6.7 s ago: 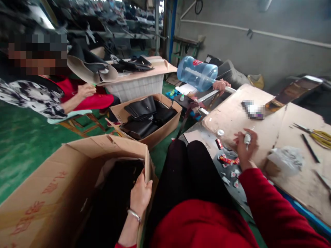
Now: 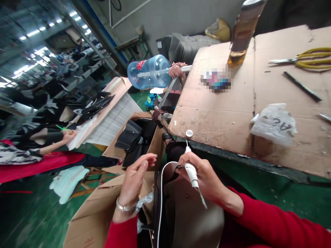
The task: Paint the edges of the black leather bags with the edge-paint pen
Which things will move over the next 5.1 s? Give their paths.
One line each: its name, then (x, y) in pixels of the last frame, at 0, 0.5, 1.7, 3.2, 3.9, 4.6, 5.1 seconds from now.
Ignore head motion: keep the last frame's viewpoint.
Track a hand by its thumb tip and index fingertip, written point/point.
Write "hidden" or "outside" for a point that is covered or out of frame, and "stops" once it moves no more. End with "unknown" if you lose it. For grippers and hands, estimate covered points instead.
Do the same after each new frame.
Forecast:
white edge-paint pen: (192, 172) (183, 156) (222, 132) (211, 133) stops
black leather bag with beige lining: (184, 210) (179, 201) (181, 169) (189, 164) (190, 165) (189, 166) (192, 165)
left hand: (147, 161)/(153, 157) (171, 167)/(171, 147) (180, 143)/(178, 143) (188, 139)/(187, 140) (190, 142)/(190, 142) (189, 143)/(190, 144) (186, 139)/(186, 141)
right hand: (179, 171)/(181, 170) (173, 156)/(175, 153) (208, 130)/(204, 126) (196, 133)/(197, 133) (201, 132)/(200, 135) (199, 131)/(199, 135) (198, 132)/(199, 133)

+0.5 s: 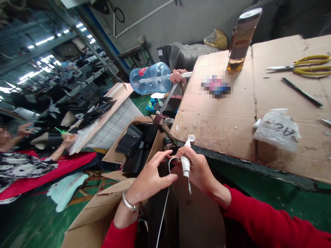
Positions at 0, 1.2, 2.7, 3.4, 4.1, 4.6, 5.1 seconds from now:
white edge-paint pen: (186, 162) (226, 137) (214, 137) (216, 135) (214, 135) (215, 135) (212, 139)
black leather bag with beige lining: (184, 210) (185, 176) (193, 170) stops
left hand: (175, 174)/(174, 152) (183, 148)/(181, 148) (191, 144)/(189, 145) (193, 147)/(193, 147) (192, 148)/(193, 149) (189, 144)/(189, 146) (190, 146)/(191, 146)
right hand: (177, 162)/(178, 158) (212, 135)/(206, 131) (199, 138)/(200, 138) (204, 137)/(203, 140) (202, 136)/(202, 140) (201, 136)/(201, 138) (197, 141)/(198, 139)

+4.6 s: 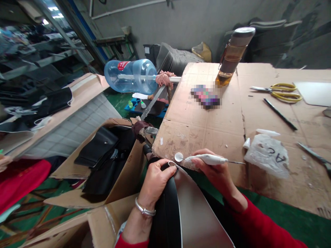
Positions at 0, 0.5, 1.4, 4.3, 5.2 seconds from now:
white edge-paint pen: (209, 159) (206, 164) (211, 161) (191, 217) (93, 240)
black leather bag with beige lining: (186, 210) (184, 211) (183, 211) outside outside
left hand: (177, 168)/(177, 170) (179, 172)/(180, 169) (180, 167)/(173, 162) unknown
right hand: (193, 160)/(193, 160) (188, 166)/(189, 162) (197, 165)/(195, 164) (151, 223)/(149, 205) outside

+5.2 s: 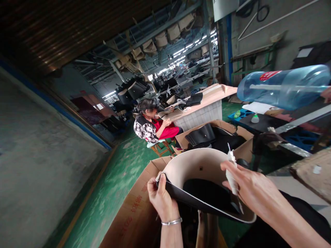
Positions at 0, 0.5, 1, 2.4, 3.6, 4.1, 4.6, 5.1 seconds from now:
white edge-paint pen: (233, 176) (242, 185) (256, 192) outside outside hidden outside outside
black leather bag with beige lining: (204, 187) (210, 193) (220, 205) outside outside outside outside outside
left hand: (163, 174)/(156, 180) (161, 180)/(161, 180) (175, 174)/(177, 165) unknown
right hand: (230, 181)/(224, 174) (235, 189)/(226, 179) (247, 196)/(238, 185) outside outside outside outside outside

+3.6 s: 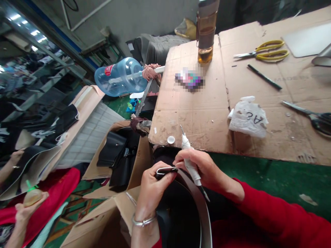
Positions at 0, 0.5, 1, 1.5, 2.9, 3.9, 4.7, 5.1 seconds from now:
white edge-paint pen: (191, 162) (198, 138) (195, 136) (189, 141) (192, 137) (190, 143) (198, 135) (197, 135)
black leather bag with beige lining: (181, 210) (181, 199) (170, 191) (176, 186) (176, 188) (170, 197) (168, 189) (170, 189)
left hand: (176, 173)/(175, 175) (179, 166)/(182, 163) (166, 155)/(163, 158) (172, 150)/(171, 149) (175, 155)/(175, 155) (169, 159)/(168, 154) (169, 149)/(163, 144) (169, 149)/(163, 144)
right hand: (179, 168)/(176, 162) (182, 140)/(179, 138) (180, 140)/(180, 139) (175, 146)/(176, 143) (181, 143)/(181, 145) (176, 148)/(177, 144) (186, 142)/(183, 141) (186, 143)/(183, 142)

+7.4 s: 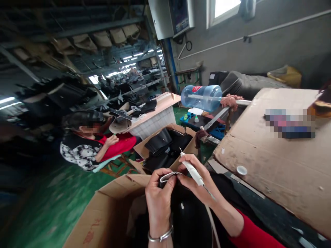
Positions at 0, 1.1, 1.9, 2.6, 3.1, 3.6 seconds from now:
white edge-paint pen: (193, 173) (180, 169) (191, 168) (198, 169) (216, 167) (218, 164)
black leather bag with beige lining: (189, 214) (190, 185) (195, 205) (220, 219) (174, 168) (180, 139)
left hand: (175, 176)/(169, 174) (171, 169)/(165, 171) (169, 175)/(167, 172) (141, 185)/(134, 180) (121, 133)/(115, 130) (157, 148)/(152, 145)
right hand: (181, 177)/(182, 163) (174, 172)/(174, 164) (181, 171)/(181, 162) (188, 166)/(187, 162) (204, 158)/(205, 155) (206, 155)/(208, 152)

